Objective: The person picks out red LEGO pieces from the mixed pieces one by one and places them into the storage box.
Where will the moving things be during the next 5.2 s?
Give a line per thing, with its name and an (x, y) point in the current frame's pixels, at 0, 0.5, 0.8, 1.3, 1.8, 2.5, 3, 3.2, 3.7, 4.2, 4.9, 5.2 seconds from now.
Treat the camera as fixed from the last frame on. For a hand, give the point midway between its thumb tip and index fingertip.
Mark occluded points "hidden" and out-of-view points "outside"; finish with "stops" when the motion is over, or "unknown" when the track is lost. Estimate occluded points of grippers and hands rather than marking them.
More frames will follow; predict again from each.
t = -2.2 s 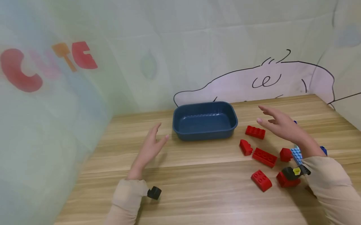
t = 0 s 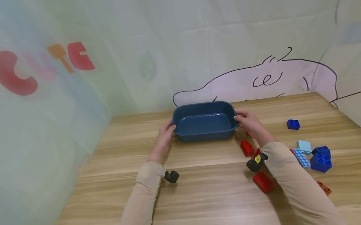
dark blue storage box: (205, 122) (205, 122) (205, 124) (204, 129) (204, 134) (204, 142) (206, 149) (206, 151) (208, 155) stops
red sloped brick: (247, 148) (247, 148) (247, 148) (247, 148) (247, 148) (249, 155) (254, 162) (255, 164) (258, 169) (259, 165) stops
left hand: (169, 122) (169, 123) (169, 125) (167, 130) (165, 135) (164, 145) (163, 152) (163, 154) (164, 159) stops
right hand: (227, 114) (227, 115) (227, 117) (228, 122) (228, 126) (230, 134) (233, 141) (234, 143) (236, 147) (236, 146) (248, 137) (258, 131)

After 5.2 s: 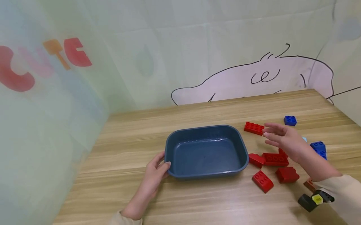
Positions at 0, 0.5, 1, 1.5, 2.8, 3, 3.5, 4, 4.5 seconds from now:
red 2x4 brick: (254, 128) (254, 128) (254, 128) (254, 128) (249, 123) (246, 121) (235, 117) (221, 118) (207, 123)
right hand: (256, 128) (257, 123) (255, 125) (250, 128) (245, 123) (243, 121) (232, 117) (218, 117) (205, 121)

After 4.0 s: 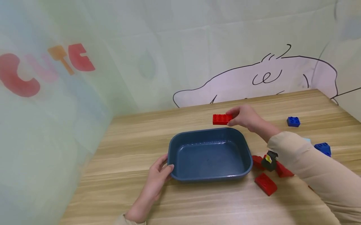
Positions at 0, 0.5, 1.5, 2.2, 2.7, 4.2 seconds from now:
red 2x4 brick: (222, 119) (208, 124) (189, 142) (187, 149) (188, 153) (189, 154)
right hand: (220, 119) (206, 123) (187, 140) (184, 145) (185, 149) (188, 144)

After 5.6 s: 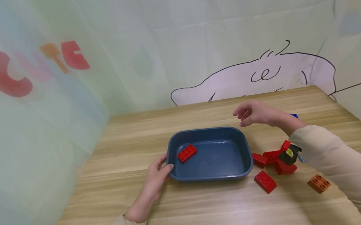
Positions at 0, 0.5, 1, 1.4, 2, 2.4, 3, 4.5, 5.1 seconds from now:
right hand: (229, 121) (238, 120) (246, 120) (252, 121) (262, 125) (267, 129) (274, 134) (276, 143) (274, 139)

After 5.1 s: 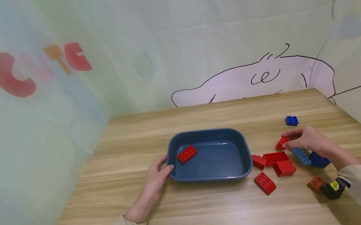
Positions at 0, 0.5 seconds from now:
small red brick: (282, 143) (273, 133)
right hand: (273, 141) (264, 132)

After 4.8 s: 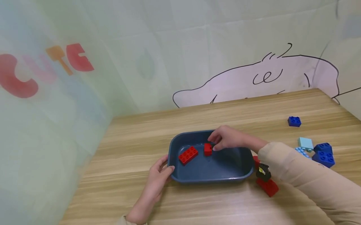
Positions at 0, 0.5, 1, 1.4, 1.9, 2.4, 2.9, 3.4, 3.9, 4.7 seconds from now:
right hand: (204, 145) (206, 140) (211, 135) (217, 132) (230, 130) (245, 135) (263, 143) (280, 159) (285, 167) (282, 167)

